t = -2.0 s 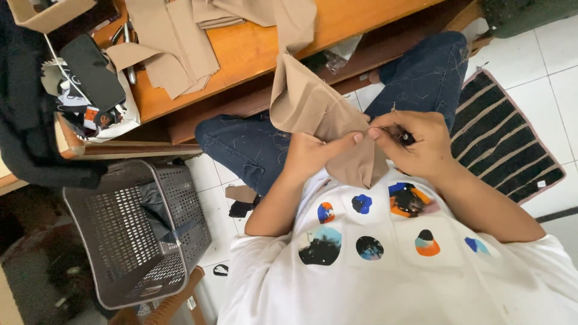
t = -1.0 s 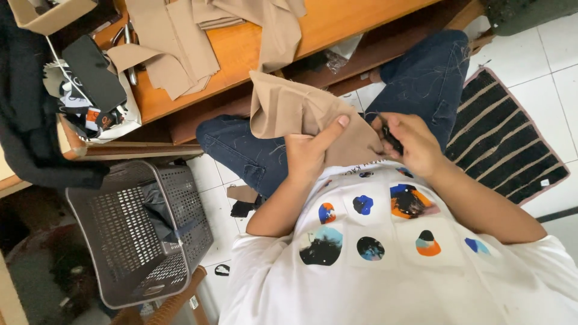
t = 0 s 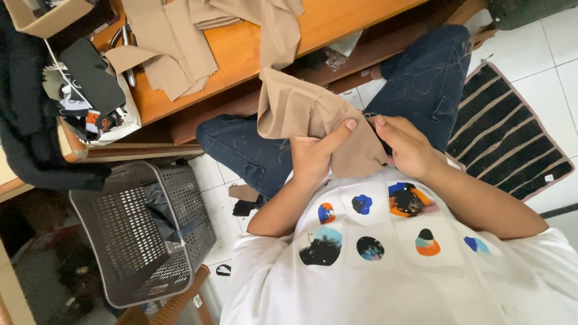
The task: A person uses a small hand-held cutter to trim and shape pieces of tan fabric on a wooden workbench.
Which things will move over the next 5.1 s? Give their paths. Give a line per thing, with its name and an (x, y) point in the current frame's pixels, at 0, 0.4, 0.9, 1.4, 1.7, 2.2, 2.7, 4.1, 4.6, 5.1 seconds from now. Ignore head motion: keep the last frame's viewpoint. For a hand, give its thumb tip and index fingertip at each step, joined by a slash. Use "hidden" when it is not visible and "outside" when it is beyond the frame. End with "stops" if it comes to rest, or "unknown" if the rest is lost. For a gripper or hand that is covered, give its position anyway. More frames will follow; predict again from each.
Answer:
long tan fabric strip: (312, 113) (311, 114) (311, 114) (314, 114) (314, 114) (314, 116) (314, 115) (318, 110) (310, 113) (324, 106)
small black thread snips: (379, 132) (376, 130) (376, 131) (380, 135) (379, 133) (376, 131) (374, 130) (386, 102) (410, 78) (381, 106)
left hand: (357, 124)/(336, 102) (355, 123)/(332, 100) (357, 123)/(333, 100) (360, 125)/(340, 105) (362, 128)/(339, 105) (356, 134)/(332, 110) (357, 131)/(333, 108) (343, 137)/(328, 85) (335, 139)/(325, 92) (336, 141)/(336, 111)
right hand: (371, 115)/(366, 145) (368, 112)/(360, 147) (374, 113)/(372, 154) (376, 117)/(369, 134) (373, 116)/(366, 137) (371, 110)/(366, 150) (376, 111)/(372, 151) (348, 121)/(356, 109) (373, 88)/(374, 85) (352, 116)/(353, 108)

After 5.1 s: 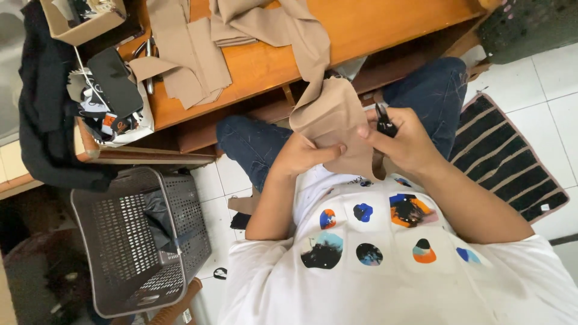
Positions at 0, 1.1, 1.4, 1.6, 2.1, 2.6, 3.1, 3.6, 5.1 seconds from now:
long tan fabric strip: (332, 119) (318, 105) (338, 119) (339, 118) (353, 116) (337, 114) (323, 124) (316, 133) (322, 130)
small black thread snips: (385, 121) (391, 130) (403, 132) (407, 134) (419, 124) (412, 120) (406, 132) (395, 135) (369, 144)
left hand: (342, 152)/(343, 125) (324, 129)/(327, 101) (310, 101)/(330, 93) (317, 110)/(341, 89) (336, 125)/(348, 92) (334, 118)/(331, 96) (325, 131)/(331, 101) (361, 138)/(325, 99) (359, 136)/(328, 114)
right hand: (359, 129)/(359, 122) (360, 136)/(368, 128) (370, 140)/(380, 135) (379, 139)/(384, 138) (392, 123)/(393, 124) (374, 120)/(381, 117) (400, 119)/(379, 127) (363, 138)/(363, 130) (377, 132)/(363, 164)

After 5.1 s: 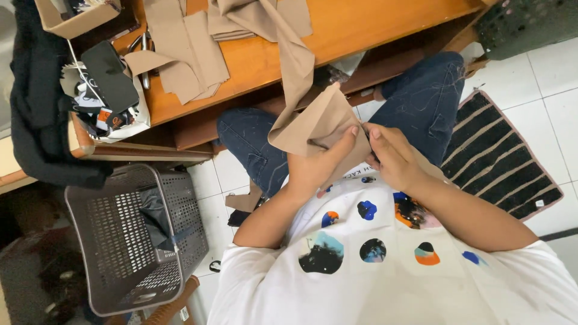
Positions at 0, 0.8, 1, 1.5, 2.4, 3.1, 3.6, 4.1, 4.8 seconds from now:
long tan fabric strip: (321, 124) (323, 122) (323, 122) (327, 122) (330, 121) (328, 122) (331, 122) (336, 126) (315, 116)
small black thread snips: (368, 138) (365, 126) (365, 125) (366, 125) (378, 141) (373, 137) (378, 139) (395, 136) (387, 142)
left hand: (359, 130)/(327, 108) (361, 126)/(326, 102) (363, 128)/(327, 107) (365, 126)/(329, 104) (382, 131)/(352, 101) (373, 134)/(355, 102) (377, 135)/(354, 97) (347, 137)/(339, 97) (356, 141)/(345, 93)
right hand: (377, 126)/(362, 159) (375, 126)/(369, 149) (377, 125)/(370, 150) (378, 124)/(371, 150) (381, 116)/(374, 156) (379, 118)/(370, 160) (383, 117)/(366, 149) (367, 137)/(374, 145) (364, 141)/(366, 151)

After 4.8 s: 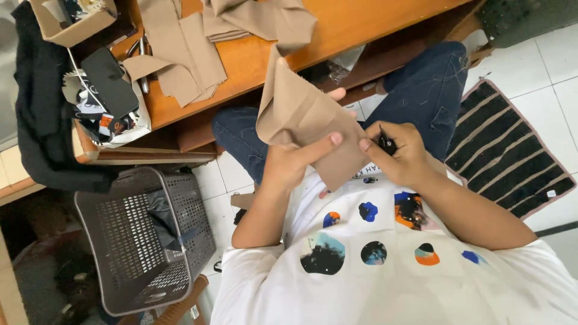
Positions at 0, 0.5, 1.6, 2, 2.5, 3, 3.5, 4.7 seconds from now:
long tan fabric strip: (312, 117) (313, 121) (309, 115) (310, 116) (311, 115) (313, 117) (317, 116) (324, 117)
small black thread snips: (387, 141) (394, 149) (375, 151) (372, 147) (372, 145) (371, 143) (374, 143) (376, 147)
left hand: (353, 143)/(340, 94) (357, 134)/(326, 117) (361, 131)/(327, 120) (364, 129)/(330, 119) (365, 127)/(332, 119) (368, 125)/(336, 119) (367, 122)/(336, 115) (377, 122)/(344, 109)
right hand: (364, 140)/(366, 150) (374, 145)/(374, 154) (373, 133)/(369, 163) (372, 130)/(372, 165) (372, 132)/(374, 162) (370, 127)/(374, 162) (375, 127)/(374, 160) (381, 123)/(379, 158)

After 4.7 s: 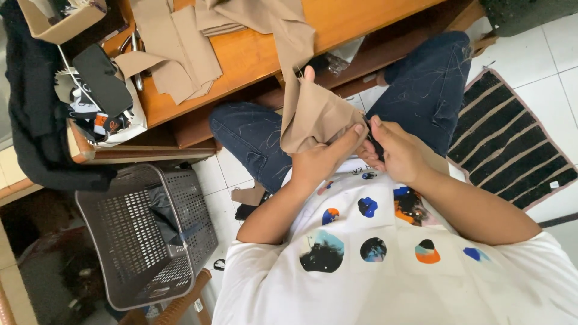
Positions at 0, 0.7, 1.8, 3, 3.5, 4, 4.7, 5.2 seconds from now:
small black thread snips: (374, 142) (375, 141) (385, 136) (417, 109) (403, 117) (375, 141) (370, 140) (370, 138)
left hand: (373, 119)/(339, 104) (357, 122)/(311, 74) (324, 116)/(326, 77) (345, 133)/(327, 99) (354, 134)/(342, 82) (345, 131)/(328, 95) (350, 128)/(330, 87) (348, 127)/(327, 84)
right hand: (379, 117)/(377, 153) (374, 115)/(374, 154) (355, 137)/(364, 146) (389, 104)/(381, 111) (370, 117)/(370, 115) (375, 119)/(370, 153) stops

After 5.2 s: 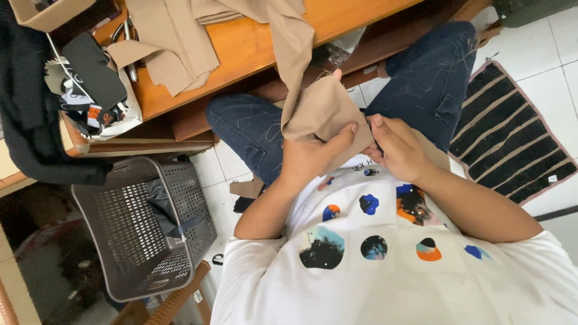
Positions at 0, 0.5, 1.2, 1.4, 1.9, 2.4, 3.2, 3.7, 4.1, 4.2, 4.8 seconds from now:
long tan fabric strip: (325, 111) (327, 113) (331, 113) (331, 114) (332, 115) (333, 115) (336, 117) stops
left hand: (351, 123)/(330, 77) (359, 124)/(339, 75) (355, 130)/(338, 79) (356, 129)/(340, 79) (361, 129)/(345, 81) (364, 130)/(350, 83) (373, 134)/(359, 84) (369, 136)/(355, 84) (371, 135)/(357, 87) (370, 135)/(356, 86) (375, 136)/(360, 86)
right hand: (376, 113)/(373, 152) (368, 114)/(375, 149) (374, 111)/(377, 157) (376, 111)/(376, 157) (375, 109)/(378, 153) (378, 109)/(375, 154) (380, 109)/(372, 149) (374, 108)/(378, 154) (379, 108)/(376, 154) (379, 108)/(376, 154) (389, 106)/(375, 147)

